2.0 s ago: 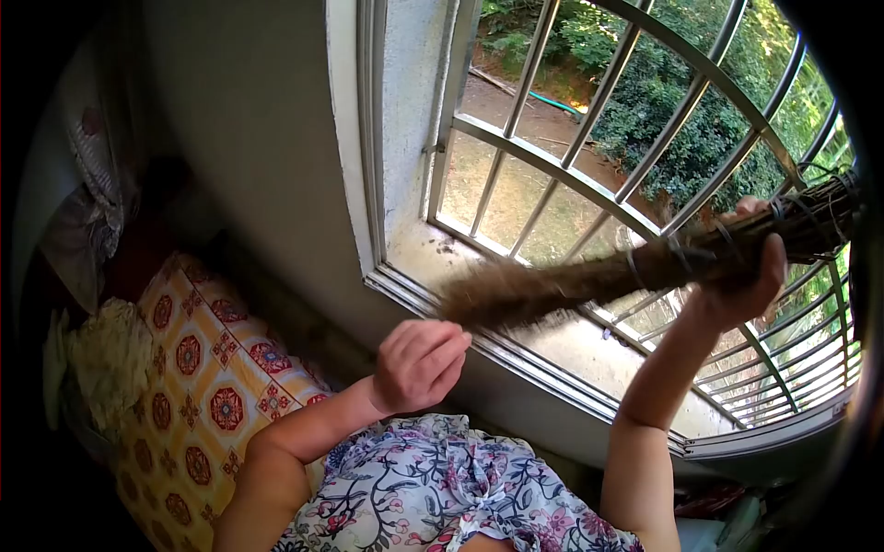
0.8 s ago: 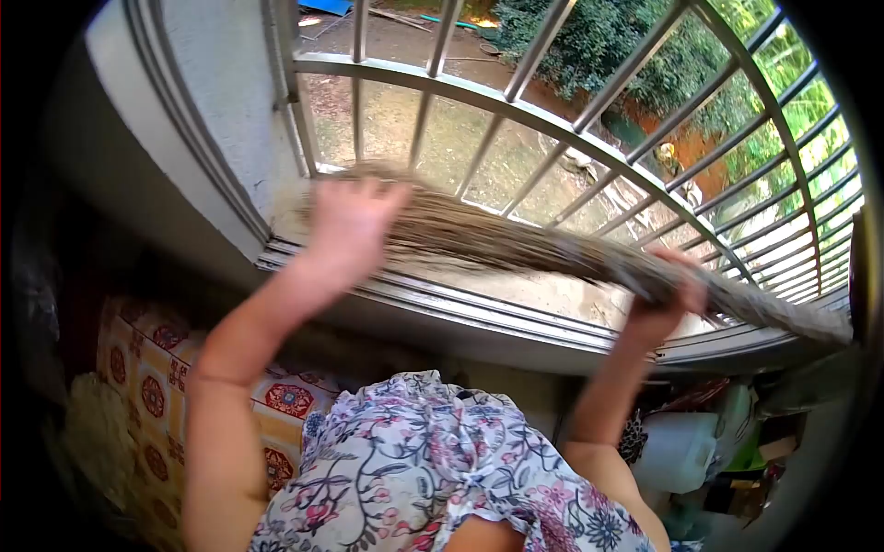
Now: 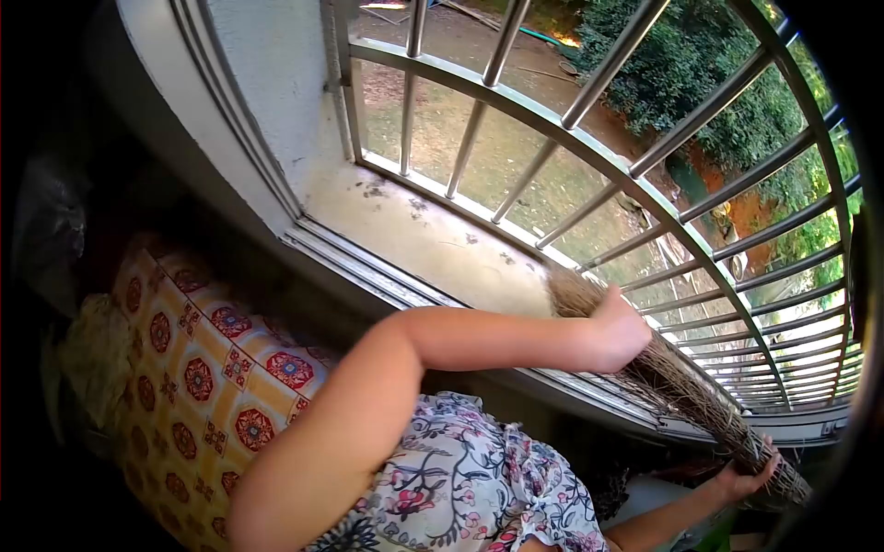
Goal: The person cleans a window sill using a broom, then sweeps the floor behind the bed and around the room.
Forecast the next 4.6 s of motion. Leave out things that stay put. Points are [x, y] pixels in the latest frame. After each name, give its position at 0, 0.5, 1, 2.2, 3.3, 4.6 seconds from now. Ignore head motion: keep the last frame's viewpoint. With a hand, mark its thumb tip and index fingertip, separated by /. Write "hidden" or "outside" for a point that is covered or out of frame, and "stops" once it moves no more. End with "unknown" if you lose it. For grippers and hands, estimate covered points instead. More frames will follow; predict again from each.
twig broom: [677, 384] [591, 325] [750, 403] [735, 322] [659, 271] hidden
left hand: [616, 346]/[627, 331] [392, 263]/[426, 244] [676, 366]/[696, 356] [539, 255]/[545, 248] [617, 121]/[620, 54] unknown
right hand: [772, 462]/[774, 442] [601, 322]/[616, 308] [806, 434]/[811, 421] [792, 332]/[793, 318] [647, 306]/[652, 278] unknown

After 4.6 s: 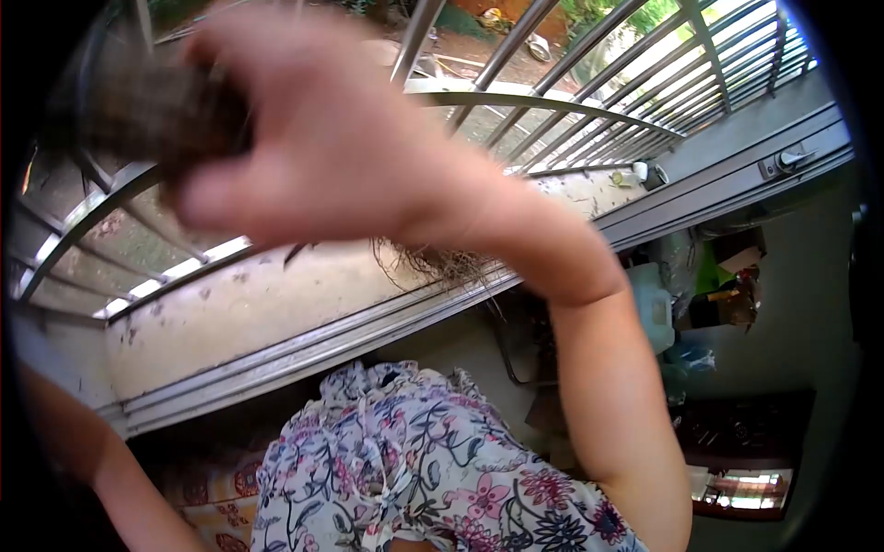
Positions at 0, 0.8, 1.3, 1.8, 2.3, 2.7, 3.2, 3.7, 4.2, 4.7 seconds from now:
twig broom: hidden [649, 113] [390, 125] [459, 171] [496, 160] [497, 172] [525, 155] [531, 162] [571, 155] [542, 159]

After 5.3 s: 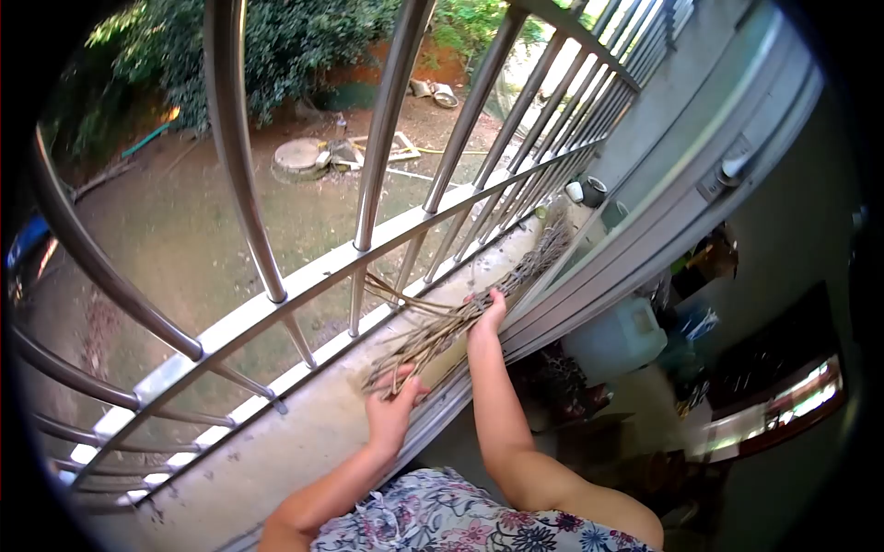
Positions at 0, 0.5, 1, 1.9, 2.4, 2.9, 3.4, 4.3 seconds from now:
twig broom: [472, 310] [435, 367] [452, 356] [458, 340] [368, 389] [437, 353] [310, 469] [295, 528]
left hand: [418, 381]/[415, 370] [336, 465]/[334, 444] [377, 403]/[411, 381] [406, 375]/[404, 340] [259, 509]/[246, 494] [376, 441]/[361, 453] [232, 551]/outside unknown
right hand: [495, 288]/[487, 288] [461, 336]/[451, 337] [465, 338]/[459, 338] [474, 322]/[469, 321] [382, 376]/[362, 368] [463, 311]/[465, 314] [336, 427]/[345, 421] outside/[251, 550]

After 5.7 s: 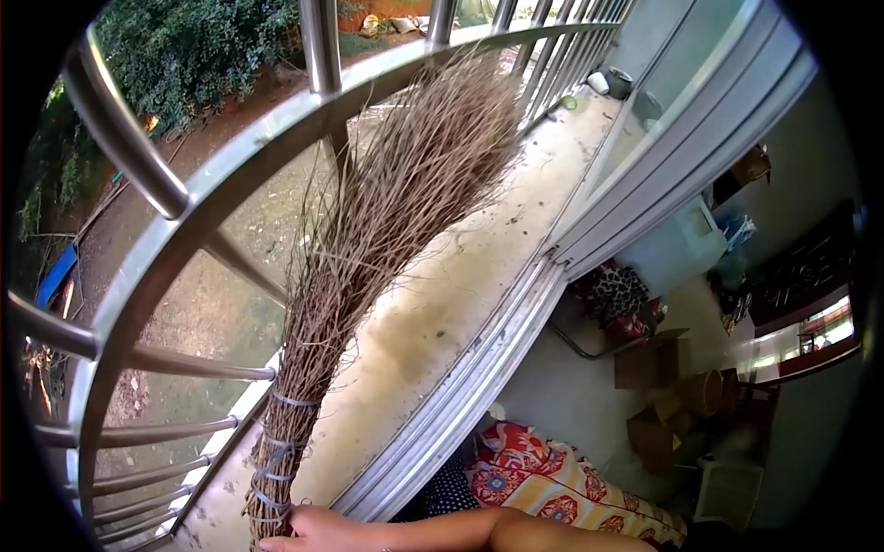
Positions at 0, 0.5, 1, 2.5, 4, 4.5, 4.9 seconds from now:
twig broom: hidden hidden hidden [192, 422] hidden hidden outside

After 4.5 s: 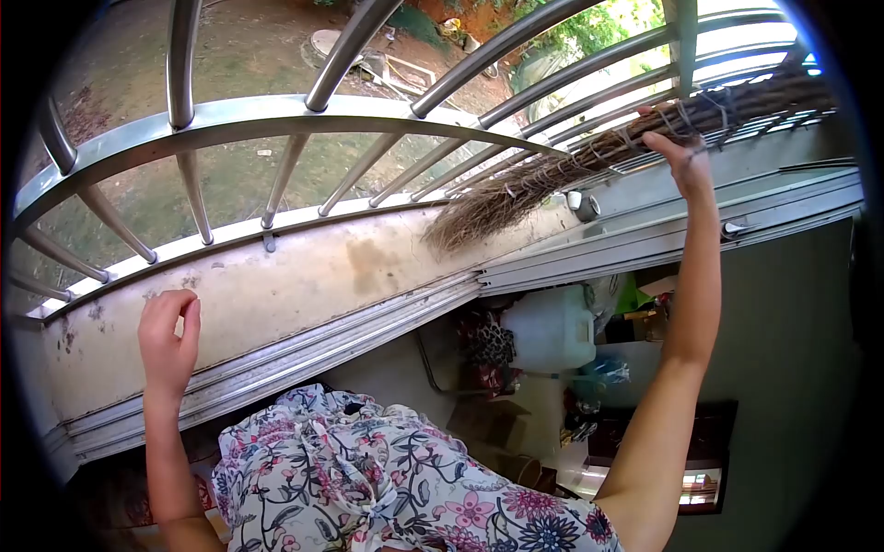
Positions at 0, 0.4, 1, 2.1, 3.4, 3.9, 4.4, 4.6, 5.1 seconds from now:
twig broom: [622, 144] [653, 144] [627, 137] [406, 248] [616, 196] [390, 177] [350, 255] [638, 207] [600, 165]
left hand: [192, 306]/[191, 304] [201, 339]/[200, 338] [220, 334]/[219, 332] [141, 417]/[107, 394] unknown
right hand: [653, 136]/[658, 114] [640, 143]/[649, 131] [618, 140]/[629, 132] [438, 238]/[419, 218] [671, 192]/[674, 166] [846, 310]/[848, 257] [712, 179]/[676, 104] [758, 220]/[762, 185] [820, 206]/[819, 187]

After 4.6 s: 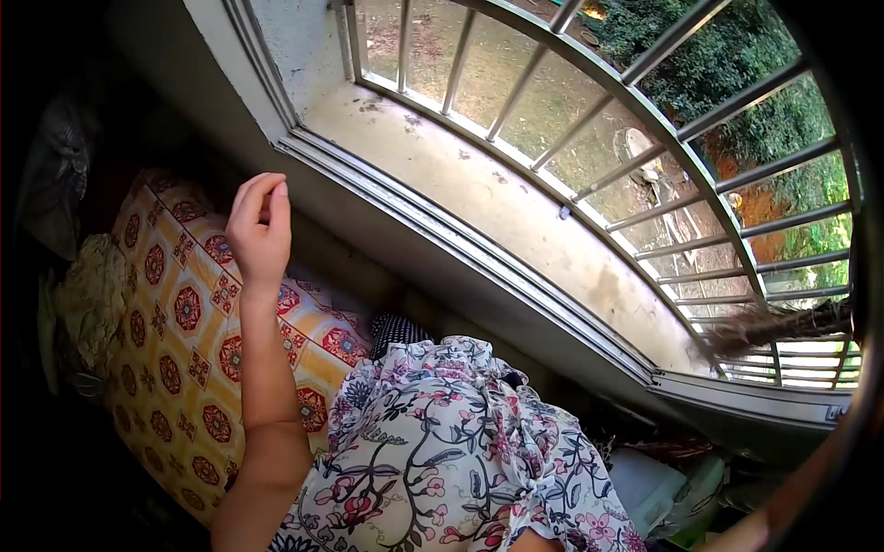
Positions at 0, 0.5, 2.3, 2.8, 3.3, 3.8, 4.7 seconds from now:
twig broom: [801, 324] [790, 282] [584, 202] [804, 331] [816, 348] [824, 363] [675, 145]
left hand: [280, 187]/[279, 178] [246, 219]/[246, 211] [296, 233]/[296, 223] [433, 201]/[438, 193] unknown

